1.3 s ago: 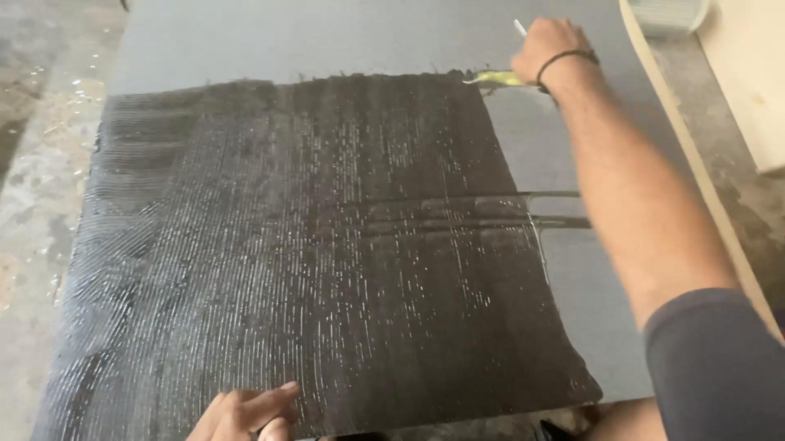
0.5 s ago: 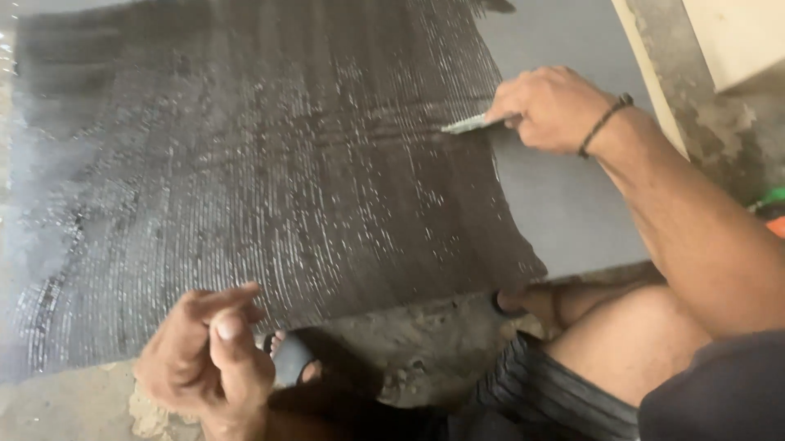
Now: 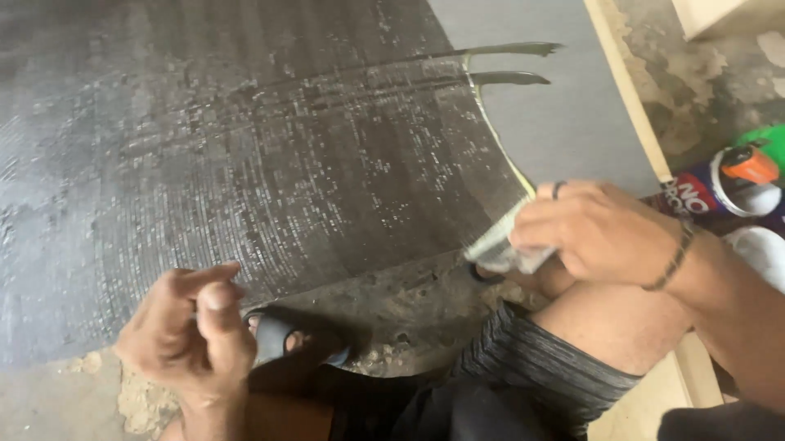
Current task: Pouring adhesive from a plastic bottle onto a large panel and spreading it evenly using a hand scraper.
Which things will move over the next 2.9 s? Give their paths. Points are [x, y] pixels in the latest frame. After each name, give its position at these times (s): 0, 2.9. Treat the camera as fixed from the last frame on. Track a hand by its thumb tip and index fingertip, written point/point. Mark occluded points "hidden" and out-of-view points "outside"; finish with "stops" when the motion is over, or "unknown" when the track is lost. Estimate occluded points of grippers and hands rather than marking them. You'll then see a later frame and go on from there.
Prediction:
small flat notched hand scraper: [505, 243] [646, 149]
right hand: [559, 220]/[545, 262] [649, 136]/[637, 100]

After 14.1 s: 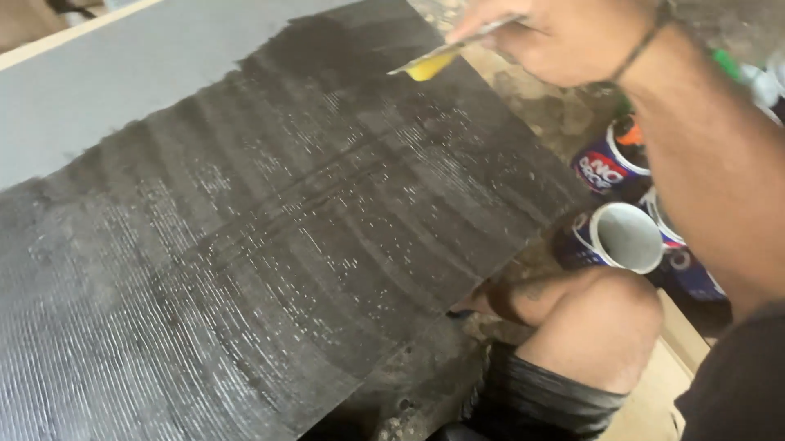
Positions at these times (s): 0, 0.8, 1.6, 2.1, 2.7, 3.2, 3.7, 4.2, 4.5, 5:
small flat notched hand scraper: [451, 49] [58, 157] [358, 10] [412, 19] [464, 29] [316, 176] [350, 189] [445, 136] [503, 107] [505, 75]
large gray laminate panel: [233, 196] [233, 196] [242, 214] [126, 237] [220, 184] [247, 133] [246, 168] [245, 147] stops
right hand: [481, 33]/[449, 37] [94, 134]/[67, 127] [387, 28]/[377, 5] unknown

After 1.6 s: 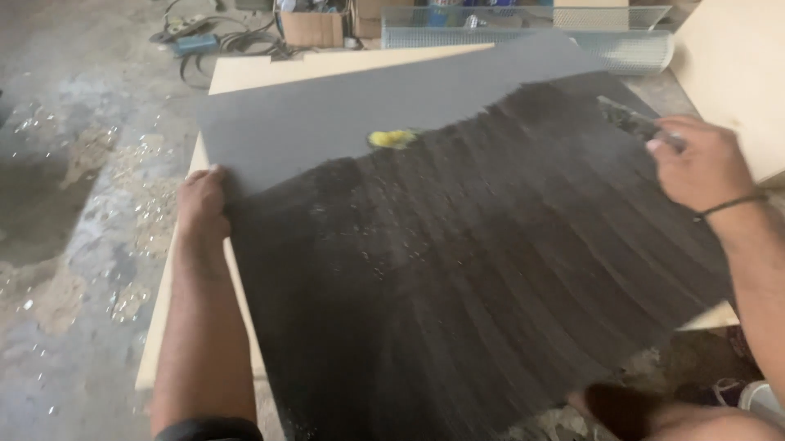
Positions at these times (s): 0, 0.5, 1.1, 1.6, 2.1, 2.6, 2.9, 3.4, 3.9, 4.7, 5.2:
small flat notched hand scraper: [635, 123] [669, 142] [706, 163] [546, 213] [550, 235] [643, 234] [707, 237] [730, 211] [649, 222] outside [706, 217]
large gray laminate panel: [460, 214] [389, 194] [484, 190] [508, 166] [481, 187] [497, 173] stops
left hand: [219, 169]/[226, 177] [258, 398]/[235, 372] [448, 376]/[426, 292] [625, 375]/[613, 312] [667, 353]/[653, 298] [633, 354]/[620, 296] [622, 360]/[608, 297] [611, 357]/[594, 298] [602, 358]/[592, 296] [605, 355]/[589, 299] [597, 359]/[586, 297]

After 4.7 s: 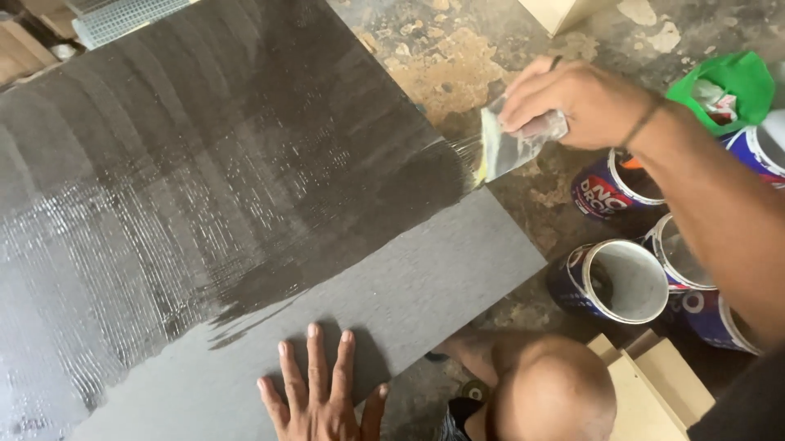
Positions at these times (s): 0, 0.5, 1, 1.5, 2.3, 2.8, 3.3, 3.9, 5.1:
small flat notched hand scraper: [513, 141] [426, 166] [472, 161] [461, 224] [466, 231] [455, 228] [524, 280] [409, 230] [491, 326]
right hand: [521, 131]/[503, 137] [433, 159]/[419, 171] [477, 158]/[469, 161] [474, 219]/[468, 229] [517, 216]/[484, 229] [487, 210]/[457, 217] [566, 271]/[535, 287] [446, 226]/[424, 232] [542, 312]/[492, 319]

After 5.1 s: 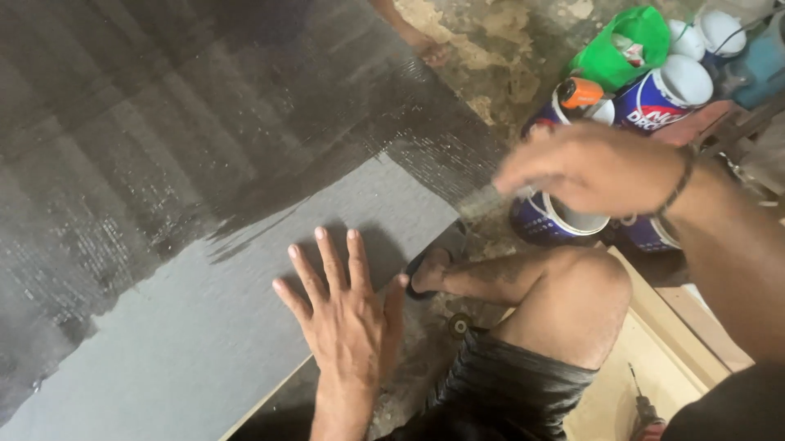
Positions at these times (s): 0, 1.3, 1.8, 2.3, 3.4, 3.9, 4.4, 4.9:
small flat notched hand scraper: [493, 200] [443, 219] [320, 164] [327, 173] [306, 165] [286, 212] [346, 287] [224, 199]
left hand: [403, 282]/[349, 233] [370, 318]/[299, 264] [354, 321]/[302, 270] [355, 319]/[303, 271] [309, 369]/[240, 323] [307, 370]/[235, 326] [270, 413]/[189, 365] [259, 415]/[187, 374]
right hand: [537, 176]/[494, 192] [484, 192]/[475, 230] [366, 152]/[350, 167] [360, 158]/[339, 170] [338, 152]/[355, 168] [316, 189]/[306, 215] [386, 257]/[344, 289] [243, 177]/[237, 192]

